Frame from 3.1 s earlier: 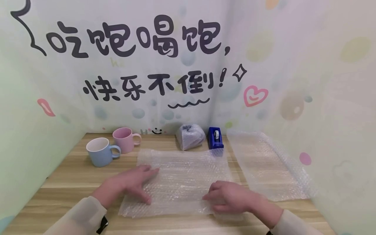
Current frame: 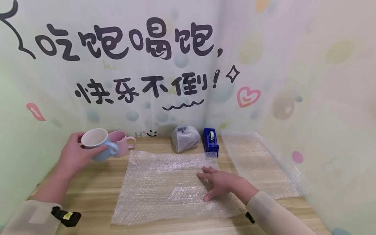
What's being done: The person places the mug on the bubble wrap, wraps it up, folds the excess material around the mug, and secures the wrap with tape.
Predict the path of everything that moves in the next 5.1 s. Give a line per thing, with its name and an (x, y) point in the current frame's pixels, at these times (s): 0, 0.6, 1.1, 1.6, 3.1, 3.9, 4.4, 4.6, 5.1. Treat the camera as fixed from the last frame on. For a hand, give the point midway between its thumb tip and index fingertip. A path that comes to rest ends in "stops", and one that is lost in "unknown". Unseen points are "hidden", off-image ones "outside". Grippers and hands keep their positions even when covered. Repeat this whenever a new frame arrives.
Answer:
light blue mug: (98, 144) (172, 154) (183, 168) stops
bubble wrap sheet: (173, 187) (173, 187) (173, 187) (173, 187) (176, 187) (176, 188) (173, 188) (172, 188) (182, 190)
left hand: (99, 140) (171, 151) (183, 164) (183, 166) (184, 165) (177, 160) (134, 161) (142, 157) (179, 158)

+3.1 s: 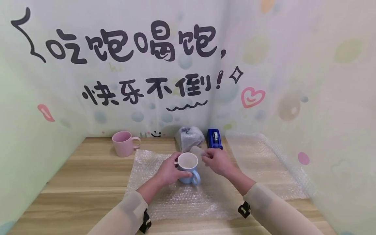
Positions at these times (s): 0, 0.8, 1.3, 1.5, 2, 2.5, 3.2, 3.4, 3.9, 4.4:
bubble wrap sheet: (179, 187) (179, 188) (176, 188) (176, 188) (185, 189) (187, 189) (188, 188) stops
left hand: (188, 165) (180, 160) (138, 161) (146, 157) (182, 159) (178, 168) (181, 169) (181, 167) (181, 168) (184, 169)
right hand: (203, 160) (192, 164) (192, 164) (192, 164) (192, 165) (193, 165) (193, 163) (190, 165) stops

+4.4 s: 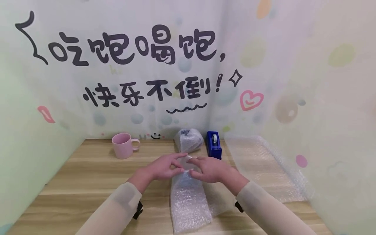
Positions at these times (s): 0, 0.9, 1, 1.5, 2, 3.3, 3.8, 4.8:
bubble wrap sheet: (190, 189) (192, 181) (190, 177) (188, 177) (184, 178) (191, 179) (193, 182) (188, 183)
left hand: (183, 171) (183, 171) (183, 171) (177, 174) (180, 159) (182, 170) (183, 167) (184, 166)
right hand: (188, 166) (182, 208) (181, 196) (182, 163) (183, 166) (189, 165) (193, 166) (192, 172)

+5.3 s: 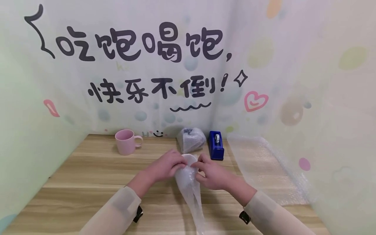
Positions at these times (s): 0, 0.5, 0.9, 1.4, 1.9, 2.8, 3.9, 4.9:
bubble wrap sheet: (189, 181) (189, 182) (189, 180) (187, 174) (186, 173) (184, 174) (188, 173) (190, 172)
right hand: (193, 171) (196, 168) (194, 205) (191, 170) (190, 166) (188, 172) (189, 172) (219, 144)

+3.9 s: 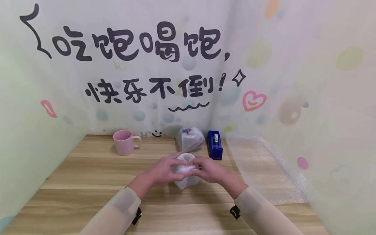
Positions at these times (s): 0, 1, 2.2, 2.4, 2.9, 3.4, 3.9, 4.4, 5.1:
strip of clear tape: hidden hidden hidden hidden hidden hidden (215, 145) (216, 147) (213, 154)
right hand: (187, 171) (218, 144) (216, 145) (214, 147) (215, 147) (215, 148) (214, 148) (220, 153) (211, 162)

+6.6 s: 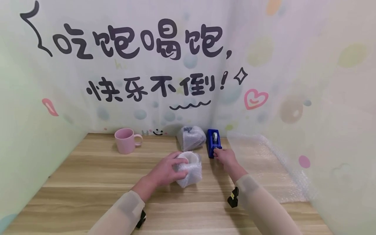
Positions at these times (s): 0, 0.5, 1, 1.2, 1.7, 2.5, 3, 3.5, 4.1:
strip of clear tape: (215, 151) (215, 152) (214, 156) (213, 156) (203, 156) (191, 149) (190, 157) (188, 158) (188, 160)
right hand: (214, 152) (215, 153) (212, 155) (211, 153) (203, 154) (189, 141) (188, 142) (190, 149) (186, 153)

